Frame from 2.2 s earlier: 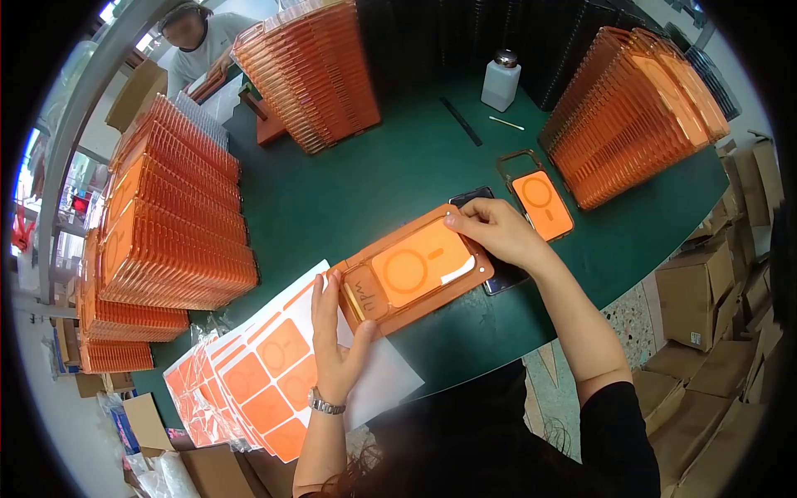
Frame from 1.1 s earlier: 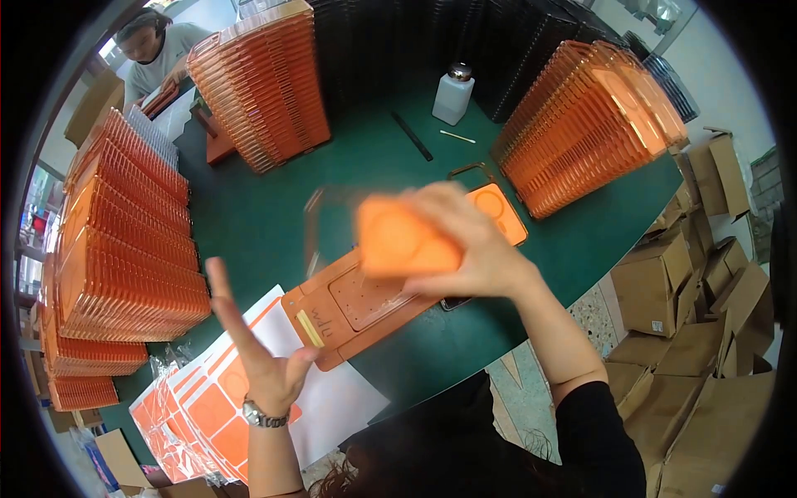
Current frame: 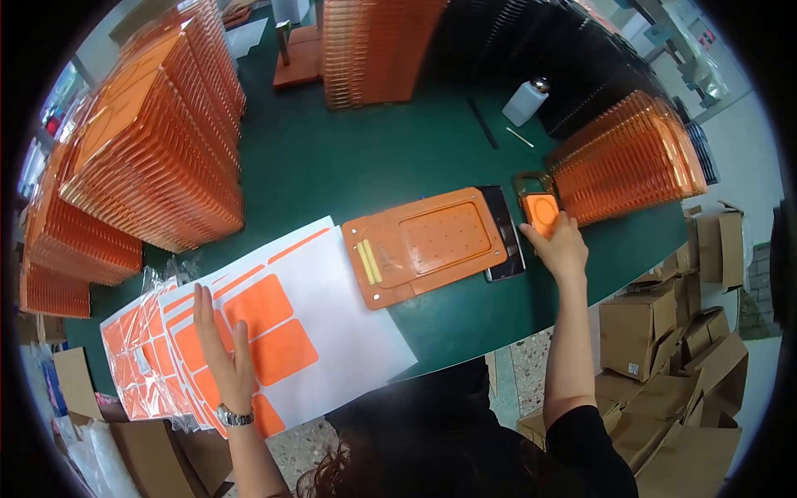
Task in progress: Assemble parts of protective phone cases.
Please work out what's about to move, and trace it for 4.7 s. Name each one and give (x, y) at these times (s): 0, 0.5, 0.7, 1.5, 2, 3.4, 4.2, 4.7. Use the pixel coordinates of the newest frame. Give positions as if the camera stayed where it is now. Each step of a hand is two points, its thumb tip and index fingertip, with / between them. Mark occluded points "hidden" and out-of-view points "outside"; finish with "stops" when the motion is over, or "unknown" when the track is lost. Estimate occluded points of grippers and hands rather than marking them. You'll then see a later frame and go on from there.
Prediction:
orange adhesive panel: (283, 351) (283, 351) (277, 351) (464, 236) (444, 234) hidden hidden hidden
left hand: (234, 321)/(204, 289) (246, 300)/(245, 273) (228, 298)/(234, 273) (265, 234)/(261, 197) outside (394, 296)/(375, 234) (380, 295)/(347, 240) (412, 289)/(367, 191)
right hand: (522, 228)/(563, 216) (305, 351)/(291, 341) (279, 341)/(274, 336) (478, 276)/(476, 264) (449, 279)/(450, 269) (495, 211)/(492, 204) (464, 270)/(464, 201) (467, 275)/(463, 197)

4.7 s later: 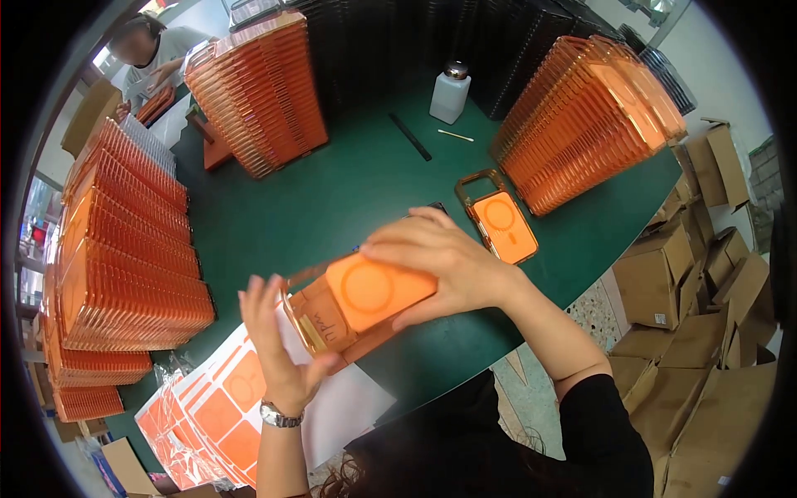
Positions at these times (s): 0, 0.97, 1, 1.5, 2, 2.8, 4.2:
clear orange phone case: (364, 295) (519, 226) (510, 229) (500, 228) stops
orange adhesive panel: (269, 471) (269, 471) (269, 471) (273, 475) (275, 473) (322, 376) (371, 289)
left hand: (349, 356)/(274, 286) (216, 381)/(204, 357) (220, 378)/(209, 353) (218, 378)/(213, 358) (219, 377)/(217, 355) (217, 384)/(212, 364) (170, 77)/(167, 73)
right hand: (402, 326)/(369, 254) (493, 248)/(512, 216) (491, 256)/(493, 226) (293, 470)/(279, 463) (287, 464)/(275, 455) (379, 373)/(365, 372) (393, 322)/(395, 314)

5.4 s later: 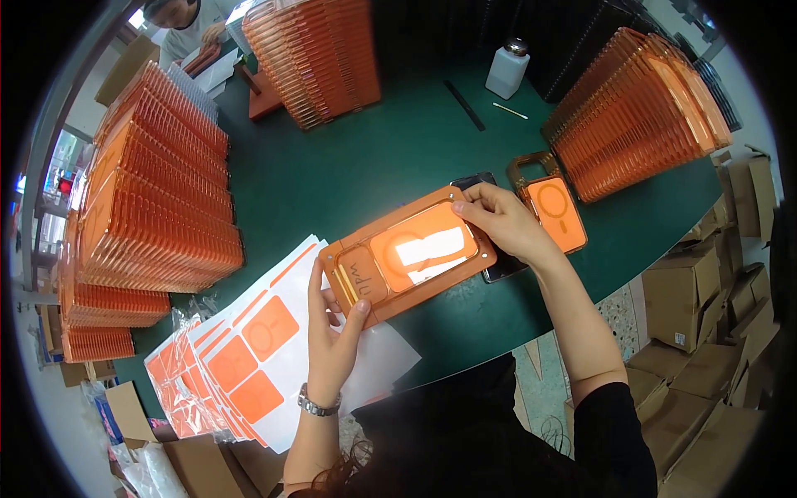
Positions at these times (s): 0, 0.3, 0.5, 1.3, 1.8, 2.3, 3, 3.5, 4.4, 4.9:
clear orange phone case: (411, 255) (411, 255) (407, 253) (548, 196) (558, 215) stops
orange adhesive panel: (255, 396) (255, 396) (255, 396) (255, 396) (255, 396) (261, 399) (428, 265) (424, 248) stops
left hand: (363, 304)/(317, 263) (370, 308)/(330, 260) (370, 310)/(330, 253) (335, 367)/(294, 330) (200, 366)/(183, 342) (199, 336)/(233, 313) (241, 293)/(248, 270) (258, 32)/(243, 4) (235, 30)/(233, 11) (309, 302)/(305, 299)
right hand: (454, 206)/(460, 211) (448, 265)/(443, 202) (446, 273)/(433, 199) (527, 215)/(574, 187) (322, 381)/(298, 371) (257, 385)/(255, 377) (465, 289)/(452, 281) (453, 287)/(441, 280) (443, 285)/(442, 277) (434, 266)/(451, 271)

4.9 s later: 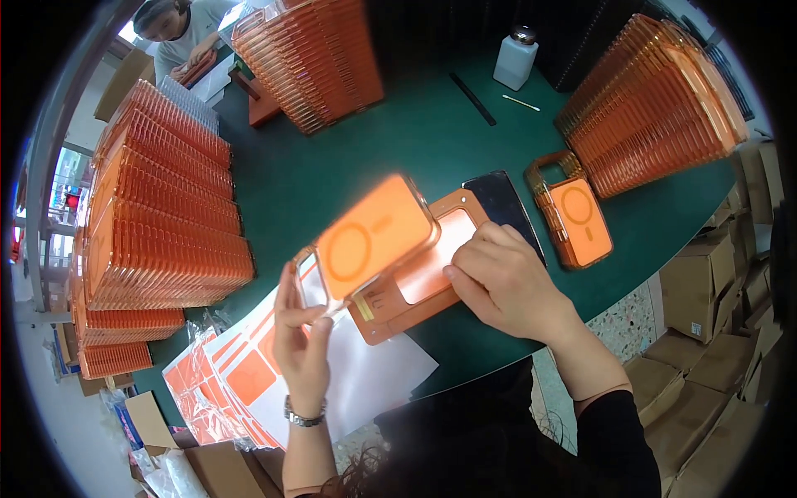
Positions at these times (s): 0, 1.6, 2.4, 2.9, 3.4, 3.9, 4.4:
clear orange phone case: (364, 244) (418, 268) (573, 208) (583, 220) stops
orange adhesive panel: (286, 340) (286, 340) (286, 340) (286, 340) (298, 336) (291, 341) (270, 353)
left hand: (324, 315)/(320, 312) (401, 323)/(362, 256) (317, 386)/(279, 364) (258, 370)/(228, 353) (267, 372)/(235, 351) (279, 368)/(270, 347) (286, 369)/(277, 349)
right hand: (450, 276)/(468, 281) (453, 298)/(422, 225) (561, 231)/(605, 208) (297, 363)/(282, 359) (277, 343)/(265, 349) (278, 325)/(271, 322) (305, 361)/(284, 355)

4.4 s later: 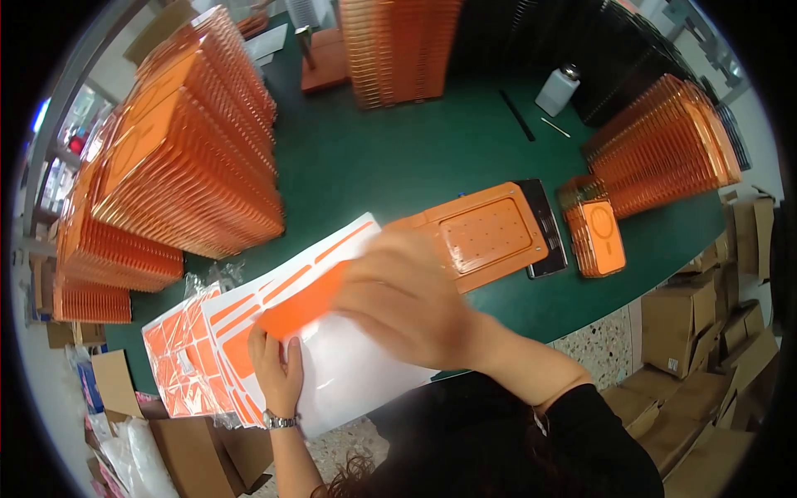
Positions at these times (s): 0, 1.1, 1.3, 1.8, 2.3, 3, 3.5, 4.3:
clear orange phone case: hidden hidden hidden (438, 233) (460, 242) (465, 241) (565, 182) (602, 237)
orange adhesive panel: (311, 303) (473, 246) (472, 243) (493, 241) hidden hidden hidden hidden
left hand: (288, 343)/(282, 320) (340, 3)/outside outside (406, 290)/(397, 279) (427, 294)/(388, 236) (423, 293)/(399, 225) (383, 281)/(293, 213) (278, 397)/(240, 394)
right hand: (353, 315)/(337, 303) (483, 278)/(489, 269) (475, 264)/(485, 264) (539, 216)/(533, 208) (507, 201)/(500, 208) (502, 265)/(500, 188) (557, 213)/(594, 167) (375, 393)/(344, 352)

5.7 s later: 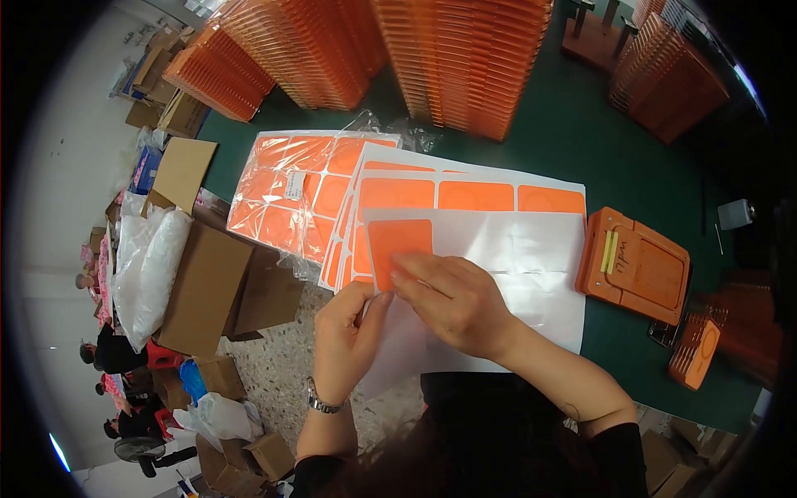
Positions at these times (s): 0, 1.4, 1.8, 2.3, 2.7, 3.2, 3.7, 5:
clear orange phone case: hidden hidden hidden hidden hidden hidden (695, 48) (640, 269)
orange adhesive panel: (400, 249) (396, 245) (456, 216) (647, 265) (622, 277) (625, 277) (622, 268) hidden
white backing sheet: (471, 293) (473, 292) (476, 275) stops
left hand: (384, 296)/(380, 298) (399, 288)/(395, 288) (381, 273)/(380, 272) (414, 199)/(409, 154) (630, 73)/(628, 43) (658, 40)/(657, 23) (666, 33)/(655, 23) (587, 279)/(590, 208)
right hand: (415, 294)/(400, 273) (418, 290)/(416, 271) (515, 210)/(502, 211) (665, 223)/(665, 225) (635, 241)/(643, 239) (623, 267)/(627, 263) (664, 297)/(670, 281) (660, 291)/(684, 257)

